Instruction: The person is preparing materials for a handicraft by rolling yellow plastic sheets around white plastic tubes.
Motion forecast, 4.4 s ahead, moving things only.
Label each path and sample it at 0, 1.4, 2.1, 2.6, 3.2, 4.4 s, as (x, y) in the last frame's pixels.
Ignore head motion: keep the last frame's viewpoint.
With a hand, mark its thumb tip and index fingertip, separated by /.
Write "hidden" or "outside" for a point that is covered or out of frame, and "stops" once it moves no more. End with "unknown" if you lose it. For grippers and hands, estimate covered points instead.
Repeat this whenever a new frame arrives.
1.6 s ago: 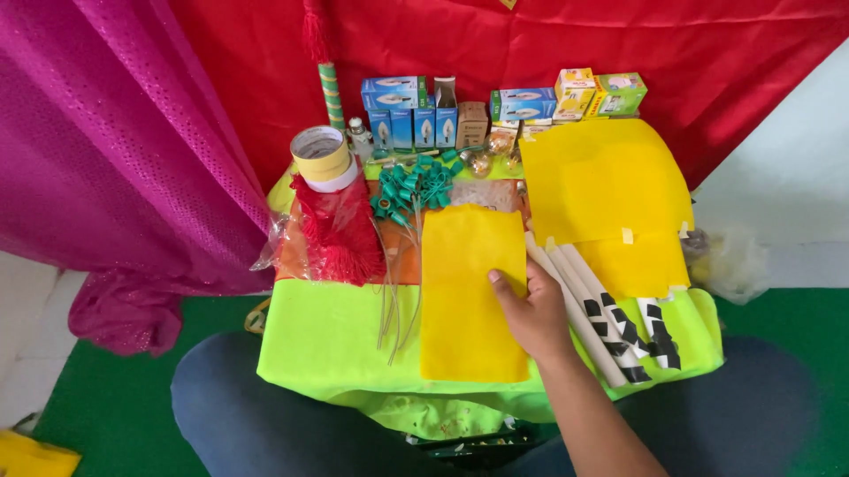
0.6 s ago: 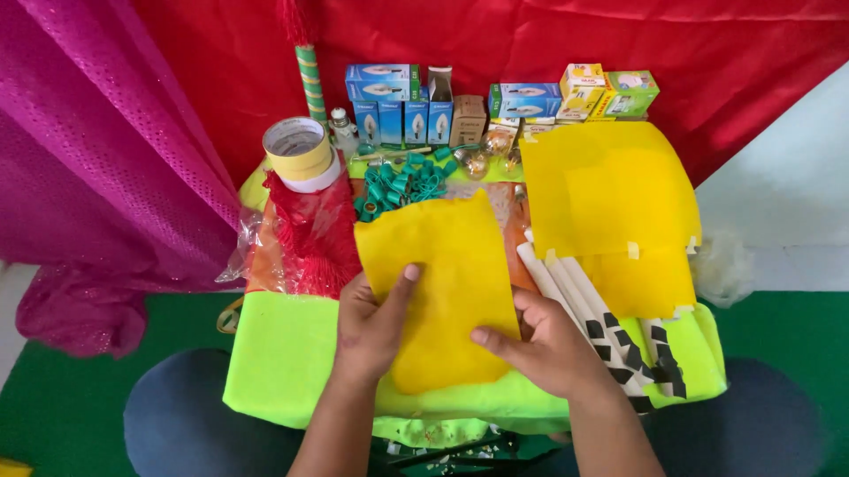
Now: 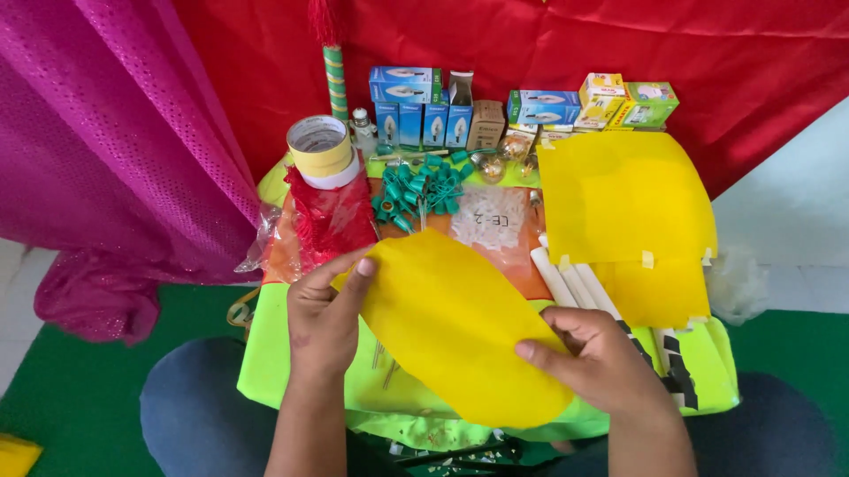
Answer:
small yellow plastic sheet: (454, 329) (467, 319) (478, 338) (482, 335) (475, 332) (469, 335)
plain white plastic tube: (562, 294) (562, 294) (562, 294) (562, 294) (602, 323) (570, 317)
left hand: (372, 265)/(377, 250) (374, 307)/(397, 289) (476, 361)/(486, 326) (473, 376)/(477, 317) (466, 374)/(461, 314) (504, 367)/(502, 317)
right hand: (518, 355)/(512, 345) (543, 350)/(525, 352) (520, 356)/(514, 334) (603, 335)/(605, 314) (565, 355)/(589, 343) (557, 369)/(568, 358)

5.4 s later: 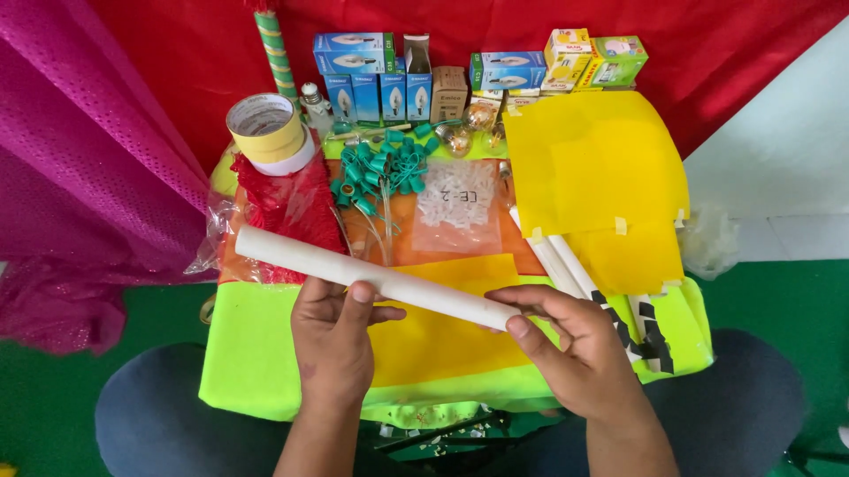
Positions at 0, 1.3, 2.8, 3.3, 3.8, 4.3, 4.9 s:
plain white plastic tube: (378, 280) (501, 344) (362, 281) (363, 282) (404, 283) (411, 269) (411, 267)
left hand: (364, 284)/(359, 263) (498, 362)/(502, 339) (388, 298)/(386, 234) (400, 306)/(399, 241) (435, 317)/(445, 265) (433, 295)/(439, 247) (433, 292)/(439, 247)
right hand: (509, 323)/(492, 296) (510, 329)/(501, 297) (455, 334)/(470, 311) (448, 345)/(469, 312) (467, 339)/(465, 313) (458, 323)/(461, 304) (456, 315)/(460, 299)

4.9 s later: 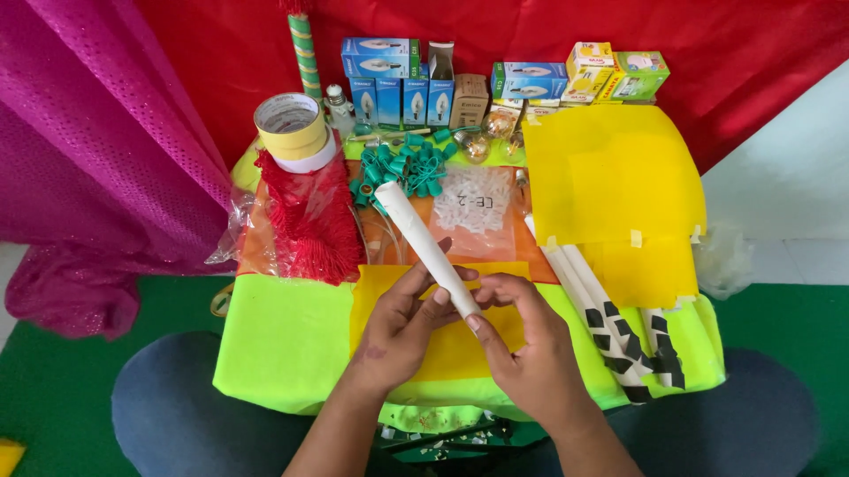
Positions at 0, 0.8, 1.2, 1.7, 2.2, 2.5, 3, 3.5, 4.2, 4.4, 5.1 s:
plain white plastic tube: (436, 264) (438, 265) (437, 262) (436, 263) (457, 283) (460, 285) (456, 279) (456, 284) (455, 283) (453, 282) (453, 275)
left hand: (450, 292)/(456, 249) (449, 293)/(454, 247) (448, 292)/(452, 245) (449, 294)/(458, 252) (463, 307)/(477, 280) (467, 312)/(481, 281) (460, 305)/(468, 270) (460, 307)/(463, 262) (456, 303)/(456, 255) (454, 303)/(457, 256) (456, 298)/(454, 249)
right hand: (471, 317)/(475, 301) (471, 318)/(470, 293) (470, 320)/(475, 298) (471, 321)/(474, 312) (483, 314)/(486, 316) (483, 317)/(490, 320) (481, 313)/(480, 309) (485, 317)/(486, 314) (480, 314)/(482, 315) (480, 319)/(480, 317) (474, 310)/(476, 309)

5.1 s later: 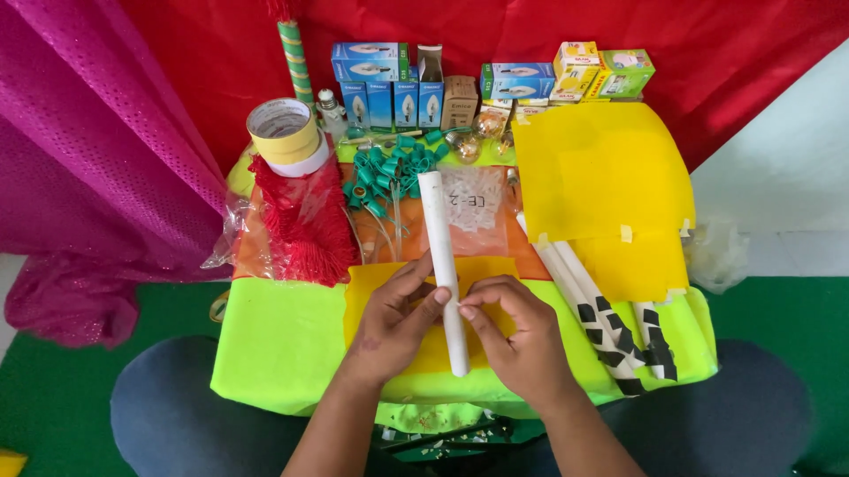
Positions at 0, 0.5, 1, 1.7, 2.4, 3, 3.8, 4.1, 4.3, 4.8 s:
plain white plastic tube: (444, 273) (438, 272) (428, 267) (433, 270) (430, 268) (432, 270) (430, 267) (438, 272) (441, 276) (435, 267)
left hand: (448, 295)/(446, 248) (438, 288)/(444, 249) (427, 283)/(436, 249) (432, 288)/(441, 253) (431, 286)/(437, 249) (431, 285)/(437, 247) (430, 285)/(443, 254) (437, 292)/(448, 256) stops
right hand: (465, 307)/(467, 306) (465, 315)/(463, 314) (472, 322)/(479, 311) (465, 337)/(485, 332) (467, 346)/(501, 339) (467, 354)/(454, 341) (459, 422)/(452, 414) (459, 322)/(456, 304) (460, 319)/(460, 311) (469, 321)/(468, 315)

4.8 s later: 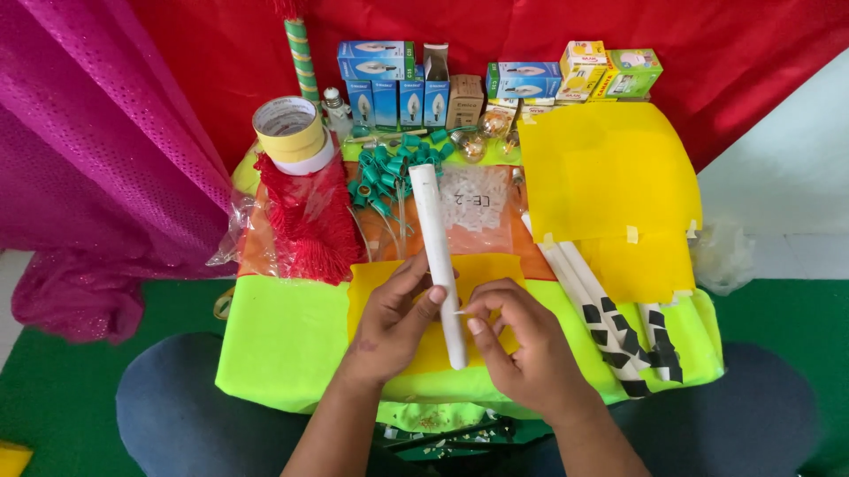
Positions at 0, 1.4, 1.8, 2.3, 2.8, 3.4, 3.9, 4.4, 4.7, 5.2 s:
plain white plastic tube: (439, 266) (433, 268) (430, 266) (427, 260) (427, 254) (425, 254) (426, 254) (424, 254) (427, 256) (435, 263)
left hand: (444, 293)/(447, 249) (434, 289)/(447, 257) (431, 285)/(449, 264) (428, 280)/(434, 238) (439, 289)/(439, 251) (439, 288)/(437, 249) (439, 289)/(436, 251) (437, 288)/(436, 250) (437, 287)/(435, 248) (444, 292)/(445, 251)
right hand: (473, 321)/(472, 315) (482, 323)/(485, 313) (461, 382)/(476, 358) (455, 352)/(458, 346) (456, 311)/(468, 301) (457, 307)/(469, 299) (456, 310)/(464, 302) (457, 309)/(463, 297) (461, 305)/(469, 293) (472, 304)/(474, 308)

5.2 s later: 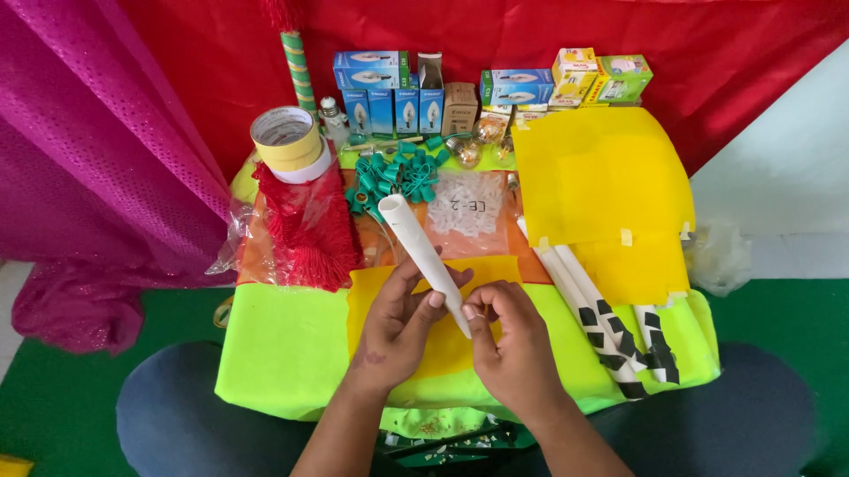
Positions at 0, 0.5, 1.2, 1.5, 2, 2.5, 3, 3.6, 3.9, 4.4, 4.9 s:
left hand: (441, 296)/(441, 256) (436, 295)/(432, 255) (433, 294)/(423, 252) (438, 297)/(428, 258) (442, 296)/(421, 253) (442, 296)/(416, 253) (433, 292)/(406, 248) (434, 293)/(409, 250) stops
right hand: (468, 308)/(470, 311) (459, 311)/(464, 295) (476, 308)/(480, 293) (461, 311)/(466, 302) (461, 313)/(466, 309) (457, 322)/(466, 319) (461, 328)/(484, 331) (471, 327)/(474, 324) (475, 330)/(469, 321) (456, 352)/(490, 347) (452, 361)/(479, 340)

